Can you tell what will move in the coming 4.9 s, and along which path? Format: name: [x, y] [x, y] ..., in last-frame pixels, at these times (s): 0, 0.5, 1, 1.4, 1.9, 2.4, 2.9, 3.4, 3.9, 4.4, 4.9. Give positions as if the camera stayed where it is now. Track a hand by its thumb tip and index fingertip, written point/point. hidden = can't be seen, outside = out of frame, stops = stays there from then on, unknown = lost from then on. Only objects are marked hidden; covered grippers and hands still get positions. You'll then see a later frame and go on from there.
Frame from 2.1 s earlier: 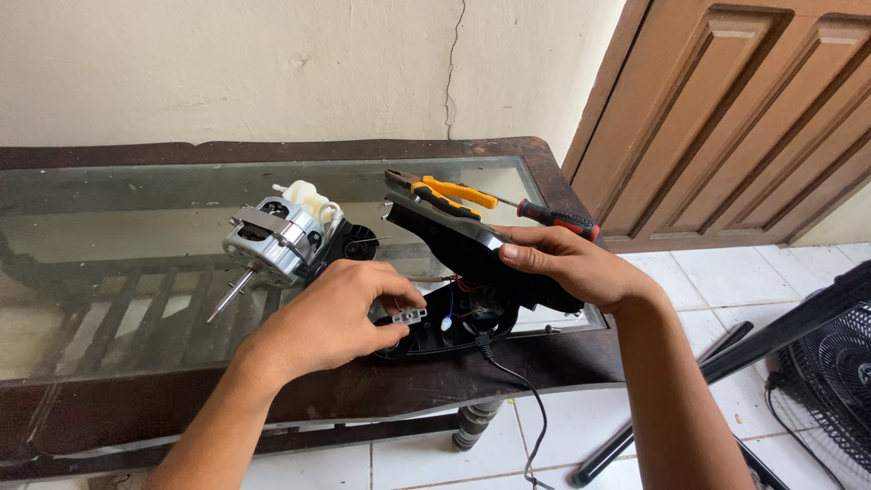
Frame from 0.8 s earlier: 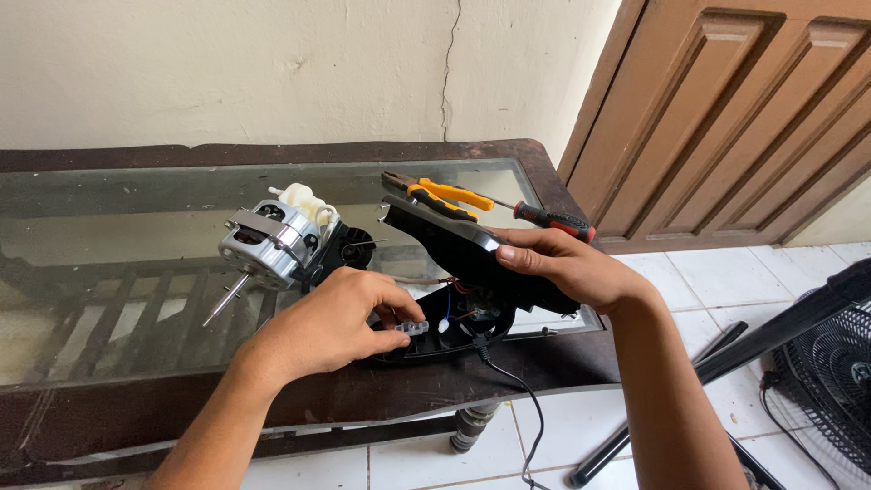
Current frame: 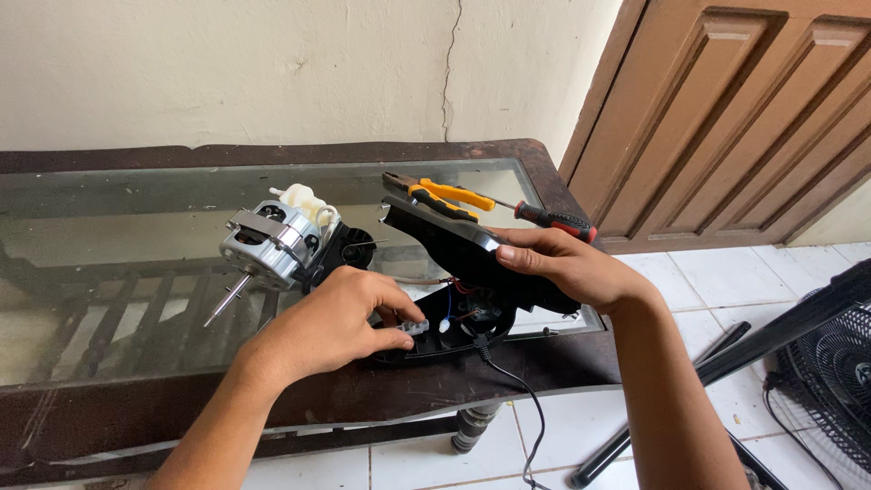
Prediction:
black plastic fan housing cover: [472, 257] [472, 257] [480, 241] [513, 190] [531, 190] [527, 187] [453, 220] [422, 182] [381, 152] [405, 184] [449, 160]
left hand: [411, 346]/[423, 314] [411, 340]/[418, 321] [414, 338]/[421, 321] [417, 340]/[421, 313] [400, 308]/[400, 275] [387, 261]/[385, 253] [444, 273]/[414, 150] [399, 233]/[369, 182] [369, 201]/[319, 169] [398, 238]/[354, 184] [432, 220]/[374, 184]
right hand: [501, 251]/[478, 242] [500, 251]/[475, 241] [513, 242]/[490, 225] [511, 221]/[530, 175] [521, 226]/[552, 180] [521, 224]/[549, 172] [469, 269]/[470, 189] [535, 211]/[542, 164] [474, 250]/[472, 238] [469, 247]/[476, 243] [524, 200]/[533, 206]

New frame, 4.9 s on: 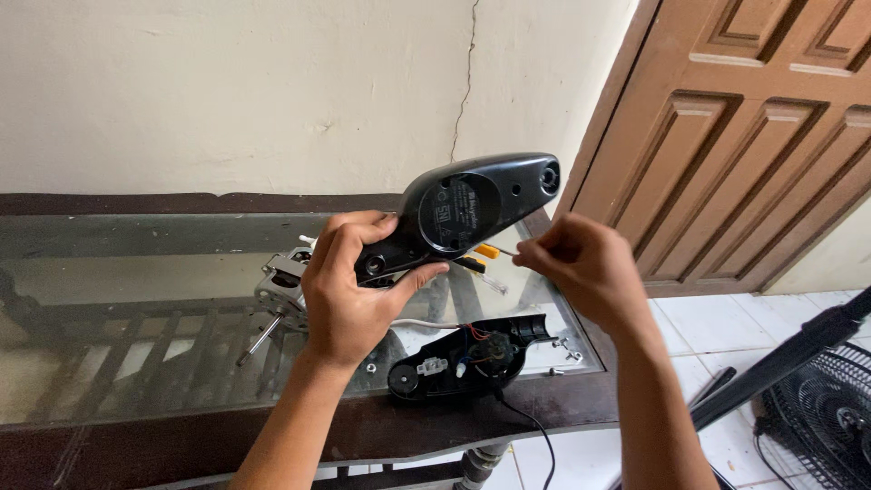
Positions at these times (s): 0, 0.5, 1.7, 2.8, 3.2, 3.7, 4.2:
black plastic fan housing cover: [460, 212] [484, 202] [506, 230] [477, 244] [478, 242] [480, 247] [470, 248]
small metal screw: hidden hidden [545, 228] [487, 247] hidden hidden hidden
left hand: [443, 266]/[392, 232] [456, 258]/[411, 230] [500, 302]/[475, 214] [495, 281]/[467, 216] [511, 284]/[481, 237] [499, 282]/[484, 230] [433, 239]/[452, 237]
right hand: [524, 248]/[532, 254] [594, 218]/[597, 207] [537, 237]/[557, 226] [499, 259]/[495, 236] [509, 252]/[503, 232] [506, 251]/[495, 226] [586, 219]/[584, 208]

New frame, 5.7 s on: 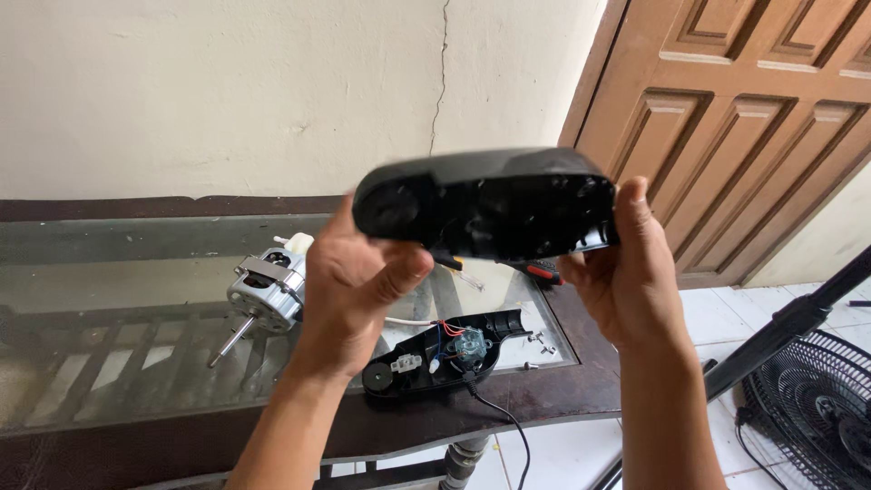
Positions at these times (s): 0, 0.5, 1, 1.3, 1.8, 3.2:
black plastic fan housing cover: [487, 207] [465, 216] [447, 218] [449, 206] [432, 250] [456, 247]
red and black screwdriver: [539, 271] [539, 271] [539, 271] [539, 271] hidden [586, 345]
left hand: [414, 278]/[410, 213] [421, 267]/[411, 256] [399, 230]/[411, 224] [357, 227]/[403, 199] [349, 238]/[406, 215] [402, 255]/[430, 226]
right hand: [644, 189]/[571, 200] [621, 188]/[552, 213] [591, 205]/[554, 221] [552, 208]/[544, 200] [548, 251]/[543, 220] [635, 380]/[655, 310]

